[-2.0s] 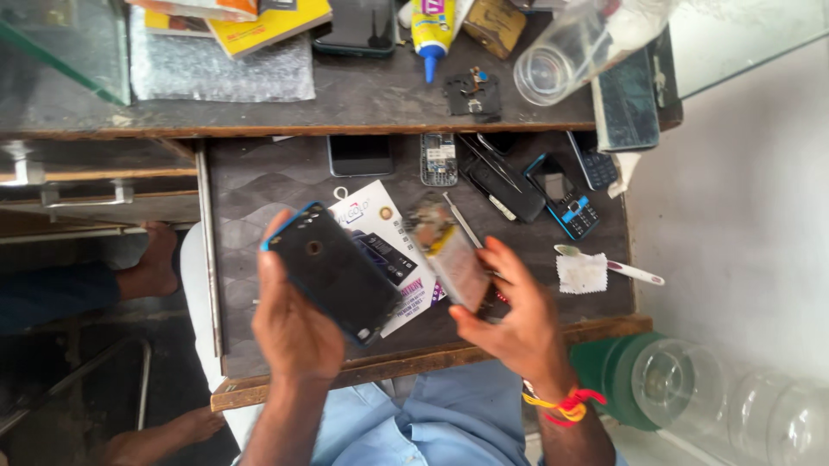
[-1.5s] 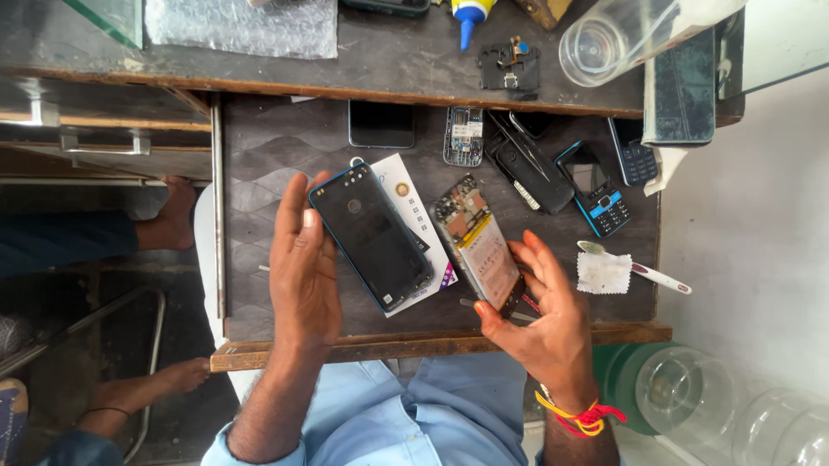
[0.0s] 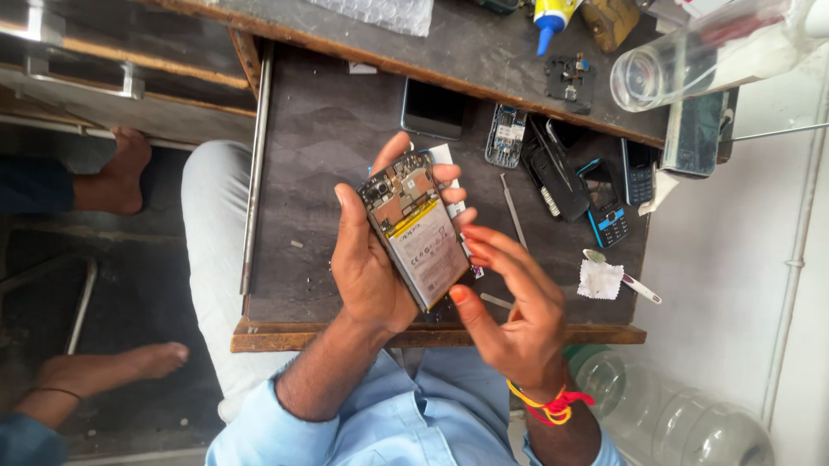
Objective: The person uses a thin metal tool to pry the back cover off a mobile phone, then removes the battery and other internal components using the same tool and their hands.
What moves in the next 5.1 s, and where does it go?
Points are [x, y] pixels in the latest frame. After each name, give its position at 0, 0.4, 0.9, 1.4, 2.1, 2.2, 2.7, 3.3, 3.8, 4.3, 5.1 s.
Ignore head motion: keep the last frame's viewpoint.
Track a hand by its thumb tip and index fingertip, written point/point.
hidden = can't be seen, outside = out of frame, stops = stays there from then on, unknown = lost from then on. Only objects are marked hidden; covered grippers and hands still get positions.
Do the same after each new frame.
opened phone body with exposed circuit board: [416, 230] [390, 229] [400, 225] [383, 225] [368, 240] stops
silver phone battery with yellow edge: [427, 251] [410, 246] [418, 243] [403, 244] [391, 250] stops
thin flat metal pry tool: [497, 302] [497, 302] [497, 302] [500, 317] [527, 340] [511, 347] [497, 331] [509, 327] [425, 334] [542, 339] [501, 337]
left hand: [331, 190]/[403, 136] [283, 212]/[358, 153] [291, 233]/[362, 183] [285, 226]/[356, 181] [251, 265]/[309, 187] [251, 270]/[304, 190] [255, 268]/[306, 189] [256, 278]/[313, 198] [248, 277]/[301, 201] [249, 276]/[297, 195] [253, 272]/[304, 194]
right hand: [457, 286]/[475, 239] [514, 259]/[521, 232] [537, 249]/[548, 239] [512, 313]/[517, 305] [525, 352]/[544, 333] [502, 357]/[522, 341] [482, 337]/[502, 330] [463, 329]/[478, 314] [406, 392]/[424, 398] [540, 372]/[545, 343] [443, 322]/[457, 314]

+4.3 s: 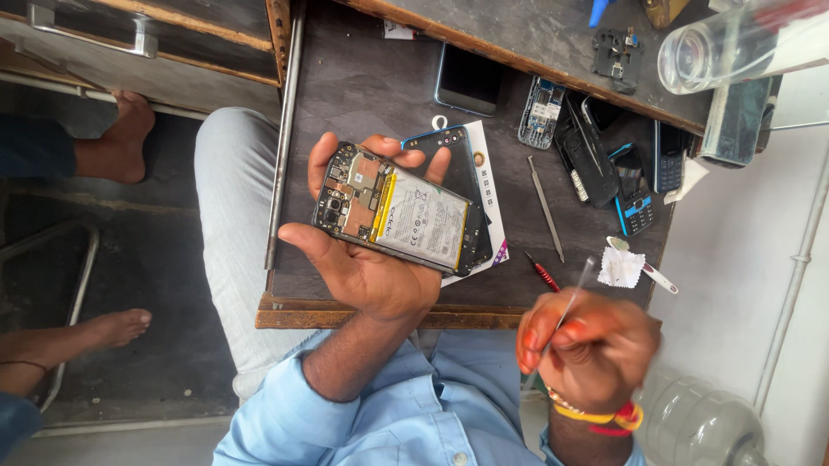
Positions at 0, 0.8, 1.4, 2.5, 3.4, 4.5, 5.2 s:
silver phone battery with yellow edge: [421, 217] [426, 219] [424, 221] [423, 215] [436, 210] [434, 220] [442, 215]
thin flat metal pry tool: [561, 320] [516, 315] [526, 306] [447, 294] [459, 269] [593, 318] [505, 328]
left hand: [280, 236]/[335, 151] [285, 232]/[343, 151] [286, 237]/[343, 155] [303, 230]/[327, 147] [359, 207]/[349, 135] [398, 212]/[357, 129] [401, 213]/[361, 128]
right hand: [584, 350]/[593, 320] [481, 296]/[498, 288] [481, 286]/[497, 282] [439, 311]/[447, 313] [460, 301]/[476, 307] [589, 318]/[604, 314] [475, 308]/[498, 307]

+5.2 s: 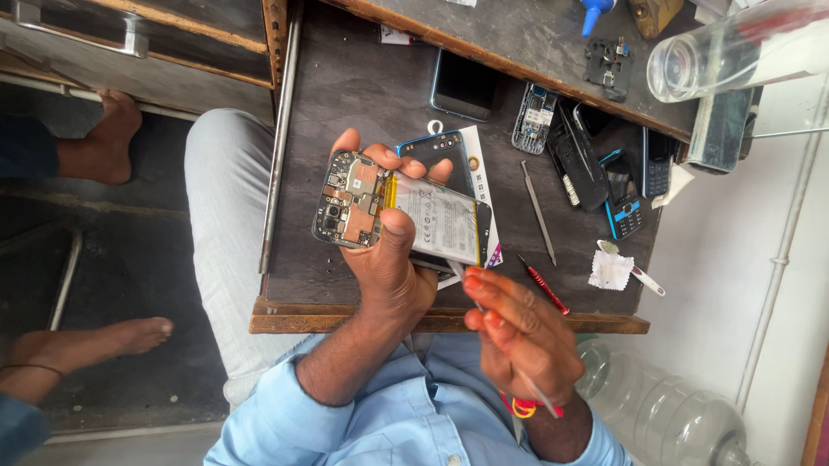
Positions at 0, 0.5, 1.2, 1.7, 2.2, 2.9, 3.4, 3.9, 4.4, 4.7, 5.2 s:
opened phone body with exposed circuit board: [399, 214] [399, 211] [410, 213] [412, 211] [392, 204] [410, 221] [436, 218] [437, 227] stops
silver phone battery with yellow edge: [435, 220] [438, 218] [453, 217] [450, 216] [419, 217] [569, 200] [606, 242] [571, 247] [561, 253] stops
thin flat metal pry tool: [499, 331] [520, 320] [520, 252] hidden hidden [498, 266] stops
left hand: [395, 218]/[354, 135] [426, 226]/[353, 133] [430, 233]/[361, 143] [438, 230]/[367, 133] [330, 228]/[367, 126] [331, 212]/[379, 131] [330, 205]/[422, 137] [317, 199]/[438, 144] [315, 197]/[443, 143] [315, 196]/[447, 146] [308, 194]/[441, 150]
right hand: [469, 311]/[492, 310] [505, 316]/[532, 305] [521, 264]/[528, 251] [451, 255]/[468, 206] [443, 244]/[435, 193] [556, 212]/[549, 192] [594, 246]/[596, 229] [566, 248]/[581, 226] [575, 260]/[585, 248] [492, 348]/[478, 327] [486, 340]/[467, 313]

